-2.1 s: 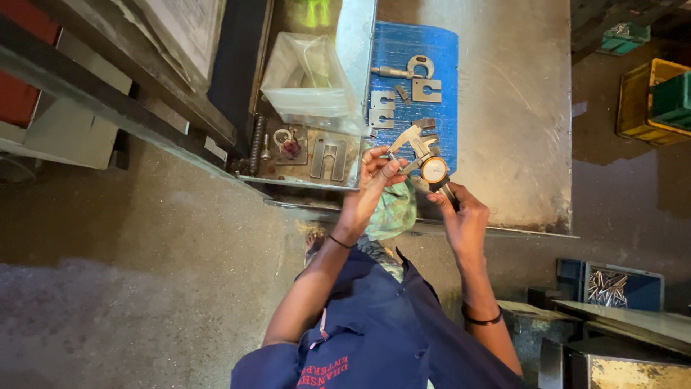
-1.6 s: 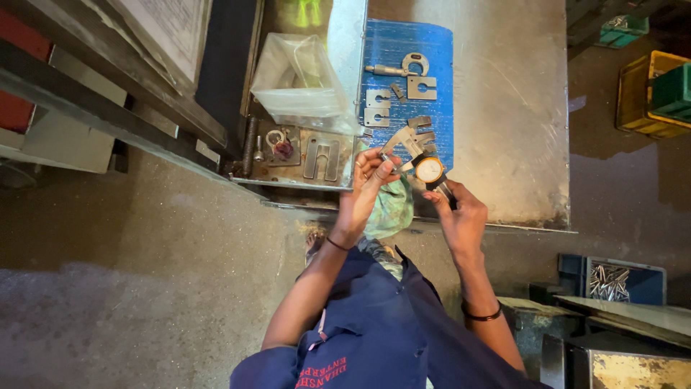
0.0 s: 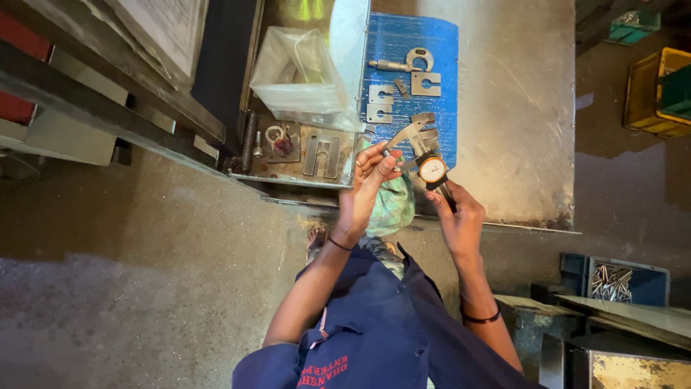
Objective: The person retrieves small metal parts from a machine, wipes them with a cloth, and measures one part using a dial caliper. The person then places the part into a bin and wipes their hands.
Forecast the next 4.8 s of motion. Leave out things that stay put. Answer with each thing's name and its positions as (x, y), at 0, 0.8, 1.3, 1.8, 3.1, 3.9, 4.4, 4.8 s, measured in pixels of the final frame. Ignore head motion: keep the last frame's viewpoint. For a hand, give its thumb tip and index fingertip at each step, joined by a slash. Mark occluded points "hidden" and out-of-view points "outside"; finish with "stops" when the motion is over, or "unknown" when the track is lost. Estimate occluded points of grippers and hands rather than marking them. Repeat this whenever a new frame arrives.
right hand: (432, 193)/(441, 180) (427, 191)/(442, 180) (428, 192)/(438, 183) (438, 189)/(449, 180) (433, 192)/(453, 192) (432, 191)/(448, 187) stops

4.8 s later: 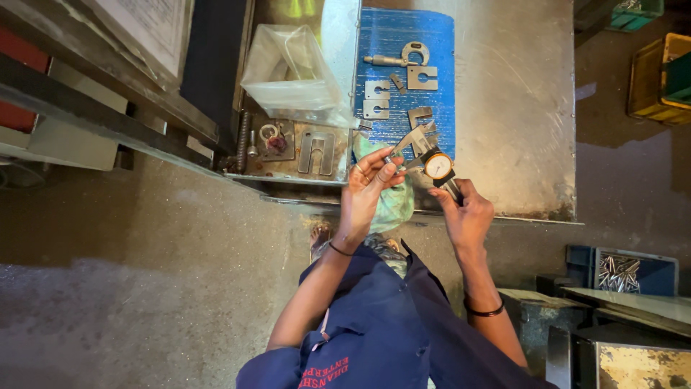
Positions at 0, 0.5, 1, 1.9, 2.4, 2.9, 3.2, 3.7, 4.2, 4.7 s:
dial caliper: (435, 163) (434, 160) (387, 188) (381, 145) hidden hidden hidden hidden hidden hidden
small metal pin: (393, 164) (391, 159) (361, 164) hidden hidden hidden hidden hidden hidden hidden
light green cloth: (392, 202) (392, 202) (392, 202) (392, 202) (392, 202) (374, 198) (436, 217) (660, 314) outside outside
left hand: (390, 166)/(392, 150) (383, 163)/(386, 148) (365, 141)/(377, 137) (349, 160)/(346, 146) (370, 189)/(369, 176) (361, 196)/(368, 193) (402, 202)/(412, 201) (570, 281)/(583, 282) outside outside
right hand: (432, 187)/(449, 188) (433, 185)/(450, 174) (400, 210)/(408, 187) (376, 158)/(381, 143) (321, 105)/(309, 96) (370, 176)/(381, 164) (443, 196)/(433, 198) (647, 312)/(639, 298) outside outside

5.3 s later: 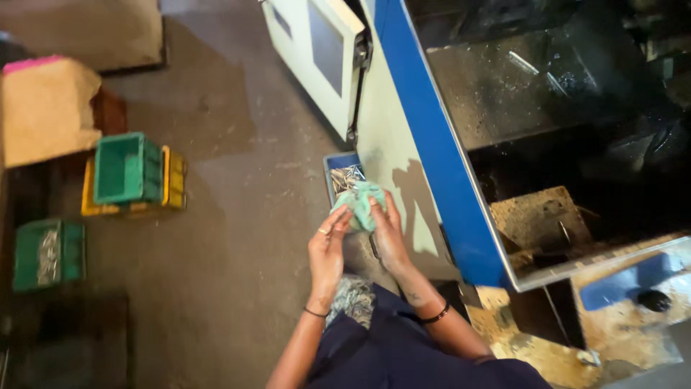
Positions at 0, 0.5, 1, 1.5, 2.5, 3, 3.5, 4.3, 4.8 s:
small metal pin: hidden hidden hidden hidden hidden hidden (229, 69) (69, 121) hidden
light green cloth: (360, 204) (301, 104) (296, 82) (283, 106) (283, 102) (274, 87) (261, 83) (236, 52) (221, 50)
left hand: (340, 223)/(345, 208) (294, 119)/(300, 100) (290, 84)/(305, 76) (261, 104)/(282, 101) (266, 98)/(287, 91) (266, 100)/(278, 100) (229, 66)/(243, 66) (36, 107)/(59, 105) outside/(10, 126)
right hand: (372, 200)/(368, 188) (296, 103)/(304, 88) (280, 70)/(308, 61) (281, 96)/(291, 97) (279, 79)/(285, 82) (242, 69)/(253, 59) (253, 67)/(257, 66) (221, 25)/(225, 24) (205, 23)/(206, 24)

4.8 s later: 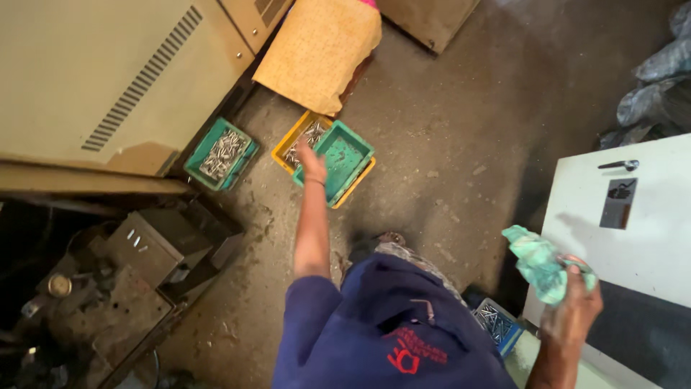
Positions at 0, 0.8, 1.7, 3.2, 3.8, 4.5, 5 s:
light green cloth: (544, 265) (561, 383) outside outside outside outside outside
left hand: (294, 121)/(296, 123) (578, 378)/(593, 364) outside outside outside outside outside
right hand: (574, 268)/(571, 258) outside outside outside outside outside outside

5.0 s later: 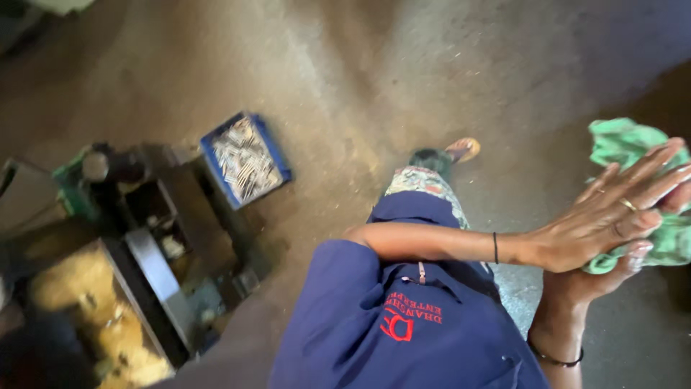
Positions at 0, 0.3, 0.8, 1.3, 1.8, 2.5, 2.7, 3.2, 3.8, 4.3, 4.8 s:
light green cloth: (641, 189) outside outside outside outside outside outside outside outside outside outside
left hand: outside/(689, 179) outside outside outside outside outside outside outside outside outside outside
right hand: (636, 243)/(647, 190) outside outside outside outside outside outside outside outside outside outside

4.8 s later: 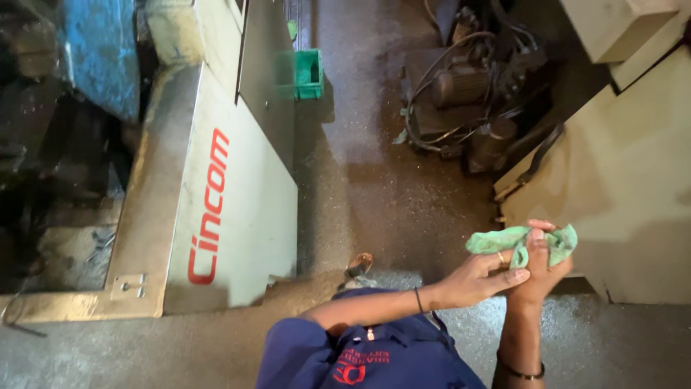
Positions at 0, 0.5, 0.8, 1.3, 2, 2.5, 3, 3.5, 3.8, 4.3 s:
light green cloth: (523, 243) (483, 198) (435, 179) (447, 132) (425, 181) (448, 200) (540, 264) outside outside outside
left hand: (521, 275)/(535, 258) (493, 227)/(503, 198) (451, 216)/(452, 189) (439, 172)/(418, 126) (418, 165)/(417, 163) (445, 167)/(447, 179) (529, 271)/(570, 252) outside outside outside
right hand: (536, 234)/(536, 227) (470, 211)/(500, 177) (442, 176)/(446, 156) (475, 127)/(452, 127) (437, 190)/(426, 169) (447, 210)/(437, 206) (513, 279)/(561, 251) outside/(616, 368) outside outside

